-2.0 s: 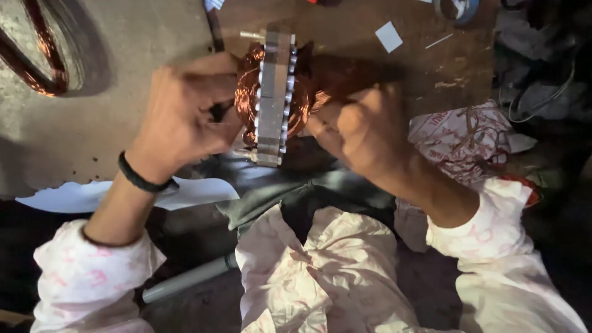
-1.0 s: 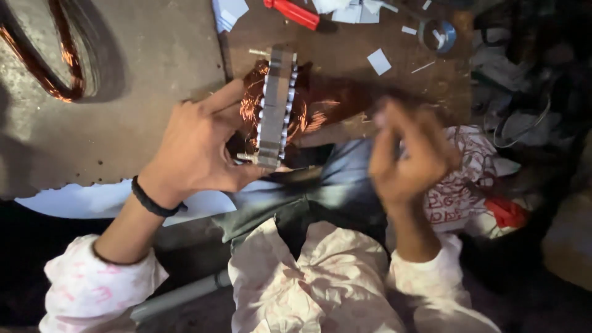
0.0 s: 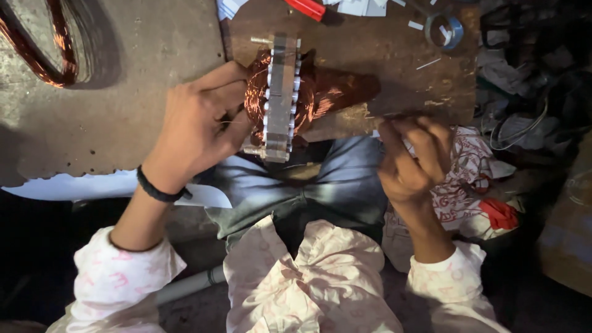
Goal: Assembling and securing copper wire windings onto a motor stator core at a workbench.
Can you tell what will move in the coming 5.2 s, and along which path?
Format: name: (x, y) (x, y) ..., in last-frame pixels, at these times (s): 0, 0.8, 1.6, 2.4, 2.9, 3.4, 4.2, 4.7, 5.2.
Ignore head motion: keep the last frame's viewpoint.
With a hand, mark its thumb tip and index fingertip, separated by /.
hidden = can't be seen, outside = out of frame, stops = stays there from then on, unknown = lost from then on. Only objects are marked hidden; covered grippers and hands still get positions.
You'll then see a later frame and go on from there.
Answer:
motor stator core with copper windings: (281, 98) (285, 104) (283, 106) (297, 94) (292, 89) (283, 92) (283, 89) (283, 89) (292, 98)
left hand: (248, 114)/(245, 106) (251, 114)/(249, 104) (248, 118)/(243, 109) (267, 128)/(280, 122) (258, 98)/(278, 94) (253, 98)/(266, 81) (248, 99)/(251, 71) (254, 94)/(282, 76) (263, 103)/(301, 78)
right hand: (386, 139)/(381, 122) (320, 126)/(323, 123) (315, 123)/(317, 118) (300, 127)/(292, 116) (328, 101)/(337, 41) (321, 122)/(321, 111) (317, 111)/(323, 100) (321, 115)/(325, 108) (313, 130)/(325, 119)

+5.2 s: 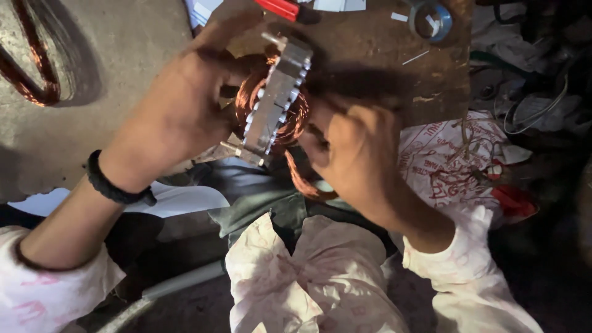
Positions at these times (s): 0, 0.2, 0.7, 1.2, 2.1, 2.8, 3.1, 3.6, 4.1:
motor stator core with copper windings: (275, 102) (274, 98) (277, 95) (282, 96) (287, 107) (279, 88) (283, 95) (277, 93) (283, 95)
left hand: (244, 110)/(279, 81) (241, 113)/(267, 83) (250, 103)/(246, 92) (253, 102)/(271, 90) (245, 119)/(249, 97) (257, 93)/(259, 60) (246, 106)/(250, 91) (241, 101)/(233, 78) (234, 88)/(235, 80)
right hand: (302, 133)/(313, 120) (307, 136)/(311, 126) (309, 118)/(309, 105) (314, 126)/(313, 113) (320, 120)/(317, 113) (313, 113)/(311, 107) (311, 119)/(316, 117) (307, 129)/(305, 116) (302, 140)/(298, 121)

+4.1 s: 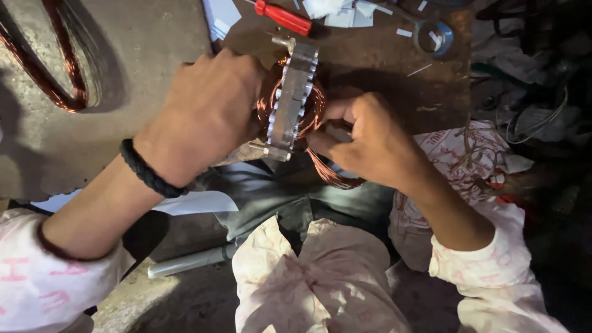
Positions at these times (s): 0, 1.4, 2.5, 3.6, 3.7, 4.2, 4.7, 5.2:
motor stator core with copper windings: (291, 100) (296, 104) (289, 95) (300, 108) (291, 107) (292, 106) (294, 109) (279, 96)
left hand: (245, 93)/(246, 85) (254, 113)/(251, 87) (267, 113)/(263, 85) (261, 114)/(273, 81) (269, 114)/(273, 88) (253, 115)/(261, 86) (263, 113)/(265, 94) (248, 106)/(259, 84)
right hand: (310, 142)/(306, 124) (327, 121)/(328, 107) (273, 168)/(269, 118) (371, 70)/(384, 101) (367, 69)/(377, 99) (332, 107)/(324, 103) (321, 142)/(325, 116) (387, 86)/(382, 49)

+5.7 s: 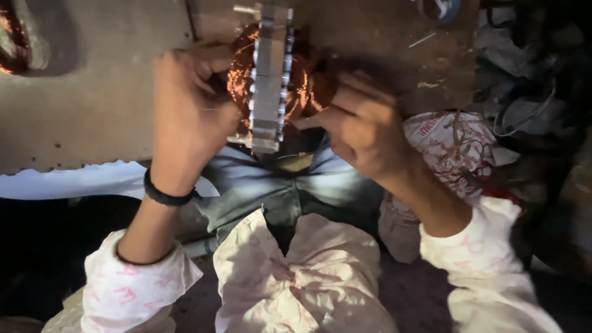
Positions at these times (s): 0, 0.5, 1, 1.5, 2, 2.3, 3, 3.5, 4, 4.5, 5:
motor stator core with copper windings: (270, 81) (286, 86) (283, 91) (284, 93) (289, 95) (285, 94) (286, 88) (268, 86) (279, 92) (266, 91) (269, 89)
left hand: (238, 87)/(233, 69) (267, 114)/(274, 115) (252, 113)/(272, 104) (245, 90)/(249, 90) (257, 113)/(273, 101) (255, 99)/(268, 73) (256, 98)/(258, 85) (221, 110)/(231, 93) (244, 99)/(255, 85) (241, 111)/(249, 85) (225, 114)/(233, 91)
right hand: (333, 117)/(306, 111) (321, 130)/(314, 111) (341, 88)/(329, 95) (319, 104)/(321, 100) (328, 107)/(327, 101) (321, 112)/(322, 91) (320, 109)/(329, 96) (313, 105)/(320, 95) (311, 113)/(319, 98) (317, 110)/(327, 102) (317, 114)/(314, 96)

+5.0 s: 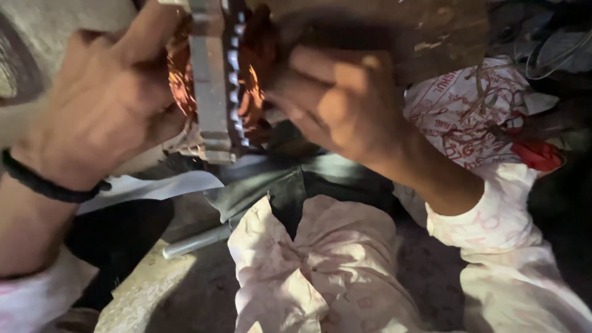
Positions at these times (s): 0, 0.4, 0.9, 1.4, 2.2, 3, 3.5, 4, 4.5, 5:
motor stator core with copper windings: (216, 76) (239, 88) (216, 80) (246, 82) (242, 82) (241, 81) (242, 71) (239, 66) (240, 64) (243, 63)
red-handled screwdriver: hidden hidden hidden hidden hidden hidden (388, 132) (338, 121) (288, 109) hidden
left hand: (185, 110)/(185, 85) (207, 86)/(208, 78) (180, 114)/(175, 85) (199, 94)/(209, 83) (201, 102)/(201, 91) (233, 152)/(217, 93) (164, 104)/(197, 80) (183, 102)/(197, 77) (195, 72)/(192, 59) (191, 75)/(192, 63)
right hand: (273, 94)/(260, 76) (283, 100)/(289, 86) (293, 95)/(273, 76) (288, 90)/(300, 84) (287, 101)/(297, 91) outside (371, 131)/(363, 93) (303, 111)/(299, 105) (302, 138)/(300, 124) (288, 130)/(297, 134)

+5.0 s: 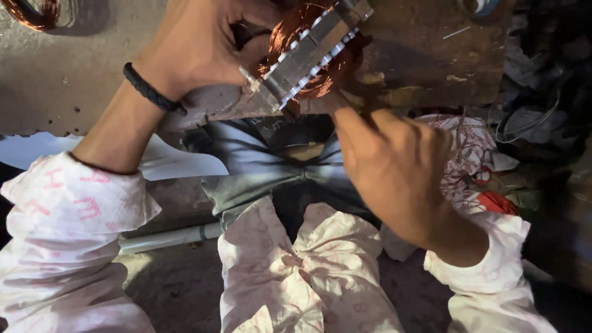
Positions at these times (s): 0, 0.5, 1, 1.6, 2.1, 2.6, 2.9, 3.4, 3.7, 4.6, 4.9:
left hand: (264, 49)/(268, 39) (257, 74)/(249, 63) (251, 72)/(274, 44) (266, 57)/(278, 44) (252, 78)/(244, 63) (260, 59)/(267, 47) (246, 84)/(241, 69) (256, 72)/(256, 58) (264, 62)/(271, 53) (240, 99)/(247, 72) (278, 119)/(256, 69)
right hand: (341, 119)/(348, 124) (350, 123)/(357, 126) (356, 107)/(370, 124) (357, 128)/(355, 115) (351, 118)/(358, 122) (355, 130)/(354, 121) (362, 107)/(362, 104) (360, 121)/(360, 112) (373, 127)/(366, 116) (362, 113)/(362, 102) (369, 117)/(355, 96)

